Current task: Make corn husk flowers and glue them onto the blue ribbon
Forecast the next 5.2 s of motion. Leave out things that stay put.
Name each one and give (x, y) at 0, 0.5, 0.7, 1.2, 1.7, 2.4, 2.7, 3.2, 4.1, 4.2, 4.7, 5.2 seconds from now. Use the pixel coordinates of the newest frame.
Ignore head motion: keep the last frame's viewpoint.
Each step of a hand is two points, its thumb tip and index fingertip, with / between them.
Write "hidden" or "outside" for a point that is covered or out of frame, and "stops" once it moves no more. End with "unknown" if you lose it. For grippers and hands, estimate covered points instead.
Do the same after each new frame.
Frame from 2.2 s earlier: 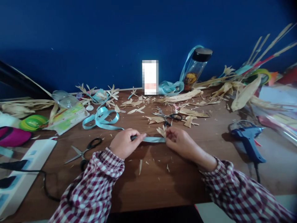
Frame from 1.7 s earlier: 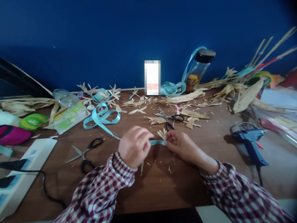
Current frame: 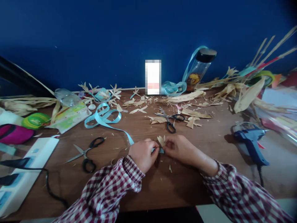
left hand: (158, 148)/(158, 149) (154, 147)/(154, 146) (139, 143)/(141, 142) (156, 163)/(161, 151) (156, 164)/(160, 152) (156, 162)/(160, 152) (155, 163)/(159, 152) (155, 164)/(159, 152) (157, 165)/(162, 154) stops
right hand: (166, 147)/(169, 151) (166, 147)/(165, 138) (167, 147)/(165, 136) (167, 147)/(164, 136) (166, 146)/(161, 150) (163, 147)/(162, 150) (163, 147)/(162, 150) (163, 148)/(162, 150) (164, 146)/(161, 151) (165, 145)/(159, 148) (172, 161)/(163, 153) (173, 162)/(165, 153)

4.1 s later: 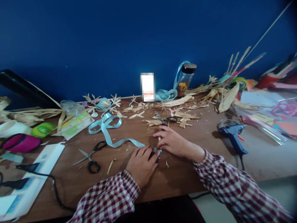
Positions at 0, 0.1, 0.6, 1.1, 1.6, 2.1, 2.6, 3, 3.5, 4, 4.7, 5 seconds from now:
blue hot glue gun: (233, 134) (233, 134) (233, 134) (233, 134) (233, 134) (233, 134) (234, 133) (258, 127) (212, 141) (210, 138) (206, 137) (197, 146)
right hand: (160, 144)/(158, 149) (161, 142)/(156, 146) (168, 157)/(160, 151) (169, 158)/(161, 150) (197, 144)/(192, 139) (273, 142)/(259, 129) (234, 142)/(242, 140) (259, 138)/(265, 135) (217, 152)/(212, 149) (216, 148)/(214, 156) (216, 143)/(213, 160) (204, 154)/(204, 168)

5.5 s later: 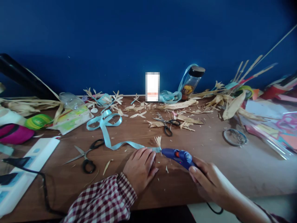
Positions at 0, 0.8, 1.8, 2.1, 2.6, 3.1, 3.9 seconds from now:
blue hot glue gun: (180, 157) (181, 155) (184, 157) (179, 155) (176, 153) (176, 153) hidden
right hand: (189, 169)/(193, 177) (189, 164)/(194, 176) (194, 166)/(199, 179) (187, 164)/(192, 175) (184, 162)/(189, 173) (184, 161)/(190, 173) unknown

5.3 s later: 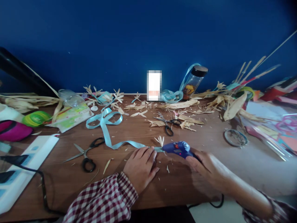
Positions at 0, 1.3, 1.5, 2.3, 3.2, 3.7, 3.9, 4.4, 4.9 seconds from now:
small corn husk flower: (160, 141) (160, 141) (160, 141) (160, 141) (160, 141) (155, 145) (158, 138) (159, 139) (161, 140)
blue hot glue gun: (179, 149) (177, 150) (179, 149) (235, 136) (238, 141) stops
left hand: (157, 167)/(157, 152) (156, 167)/(157, 153) (156, 166)/(157, 153) (155, 165)/(156, 152) (154, 163)/(155, 155) (145, 152)/(151, 145) (150, 145)/(153, 142) (154, 144)/(156, 146) (155, 148)/(157, 149)
right hand: (187, 156)/(185, 158) (186, 156)/(186, 159) (187, 156)/(186, 159) (240, 146)/(243, 136) (172, 145)/(170, 145) (160, 145)/(160, 145) (163, 139)/(164, 139) (165, 142)/(161, 134) (165, 144)/(166, 144)

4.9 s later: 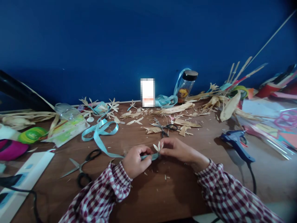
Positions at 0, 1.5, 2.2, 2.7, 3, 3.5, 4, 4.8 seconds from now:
small corn husk flower: (157, 148) (158, 147) (157, 145) (158, 143) (157, 141) (158, 141) (156, 141) (159, 145)
left hand: (151, 157)/(153, 158) (155, 162)/(159, 161) (156, 159)/(156, 162) (158, 156)/(154, 154) (156, 153)/(153, 152) (156, 154)/(153, 153) (157, 155)/(152, 159) (157, 154)/(156, 162)
right hand: (160, 152)/(161, 153) (159, 153)/(163, 157) (158, 149)/(161, 152) (157, 146)/(160, 150) (156, 145)/(160, 148) (157, 144)/(161, 147) (158, 150)/(155, 148) (159, 151)/(161, 155)

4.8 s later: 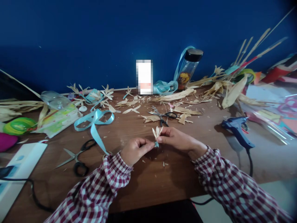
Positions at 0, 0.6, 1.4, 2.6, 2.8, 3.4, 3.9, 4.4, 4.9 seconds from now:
small corn husk flower: (157, 133) (156, 136) (152, 135) (154, 134) (154, 134) (150, 132) (151, 135) (150, 132) (148, 130)
left hand: (155, 143)/(153, 150) (155, 149)/(153, 152) (152, 145)/(151, 147) (156, 147)/(153, 151) (156, 148)/(154, 151) (154, 145)/(151, 148) (156, 147)/(152, 150) (155, 143)/(152, 149) (153, 140)/(153, 145)
right hand: (156, 139)/(159, 143) (156, 143)/(159, 145) (154, 140)/(158, 142) (154, 140)/(157, 141) (155, 139)/(157, 141) (155, 136)/(153, 138) (154, 142)/(155, 145) (152, 138)/(155, 142) (156, 132)/(152, 136)

